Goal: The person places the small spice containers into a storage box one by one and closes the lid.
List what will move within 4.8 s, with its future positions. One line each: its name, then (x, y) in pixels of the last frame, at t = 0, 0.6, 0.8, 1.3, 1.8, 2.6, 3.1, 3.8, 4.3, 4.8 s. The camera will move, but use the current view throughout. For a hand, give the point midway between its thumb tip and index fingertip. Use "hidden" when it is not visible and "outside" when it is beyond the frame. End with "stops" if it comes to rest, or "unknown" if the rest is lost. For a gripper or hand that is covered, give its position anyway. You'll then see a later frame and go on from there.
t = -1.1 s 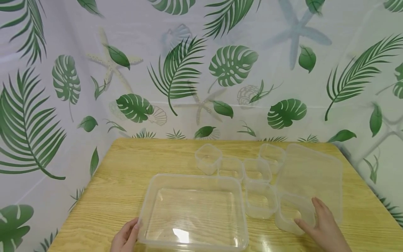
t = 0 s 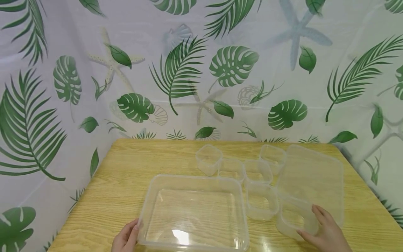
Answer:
small clear plastic container: (298, 219) (302, 206) (289, 193) (219, 177) (181, 177) (172, 193) (170, 195) (168, 193) stops
right hand: (303, 211) (305, 201) (291, 190) (229, 173) (193, 171) (181, 180) (180, 182) (180, 186) stops

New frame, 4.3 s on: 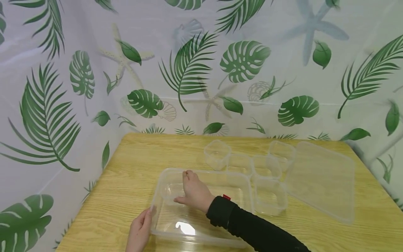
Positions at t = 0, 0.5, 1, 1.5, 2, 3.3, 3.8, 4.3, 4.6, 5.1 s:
right hand: (188, 181) (188, 181) (188, 179) (193, 164) (219, 158) (270, 180) (271, 185) (272, 186) (272, 188) (272, 189)

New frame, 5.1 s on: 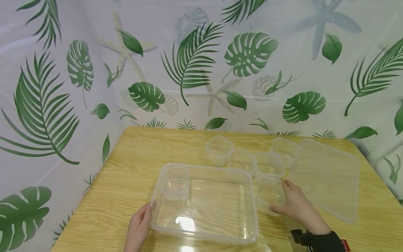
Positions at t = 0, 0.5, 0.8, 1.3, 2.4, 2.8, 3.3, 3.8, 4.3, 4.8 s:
small clear plastic container: (272, 195) (272, 196) (274, 198) (286, 192) (231, 190) (231, 196) (231, 196) (230, 197) (227, 191) (219, 189)
right hand: (275, 187) (275, 189) (278, 190) (289, 185) (236, 186) (235, 187) (236, 187) (238, 187) (235, 186) (229, 188)

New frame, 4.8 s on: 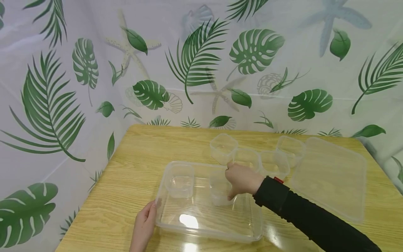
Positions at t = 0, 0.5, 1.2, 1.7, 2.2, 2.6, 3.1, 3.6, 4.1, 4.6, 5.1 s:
small clear plastic container: (224, 187) (214, 185) (207, 185) stops
right hand: (233, 187) (224, 187) (219, 186) (218, 186) (218, 185) (218, 185) (217, 179) (246, 161) (268, 165) (271, 163) (271, 162)

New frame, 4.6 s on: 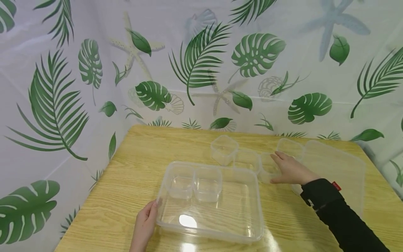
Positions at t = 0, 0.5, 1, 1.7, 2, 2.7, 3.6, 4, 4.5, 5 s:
small clear plastic container: (273, 168) (273, 168) (273, 170) (276, 175) (275, 176) (276, 172) (252, 177) (241, 187) (239, 193) (237, 195)
right hand: (271, 165) (271, 164) (273, 166) (279, 169) (279, 169) (281, 166) (258, 173) (247, 181) (244, 187) (244, 187)

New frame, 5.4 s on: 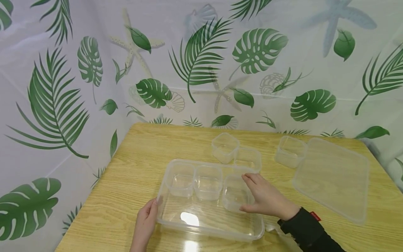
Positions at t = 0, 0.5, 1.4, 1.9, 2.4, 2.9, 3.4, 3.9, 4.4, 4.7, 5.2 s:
small clear plastic container: (247, 161) (247, 161) (247, 161) (247, 161) (247, 161) (249, 161) (254, 162) (255, 162) (254, 163) (255, 163) (258, 163)
right hand: (244, 185) (244, 183) (244, 178) (243, 176) (254, 163) (260, 167) (263, 167) (264, 162) stops

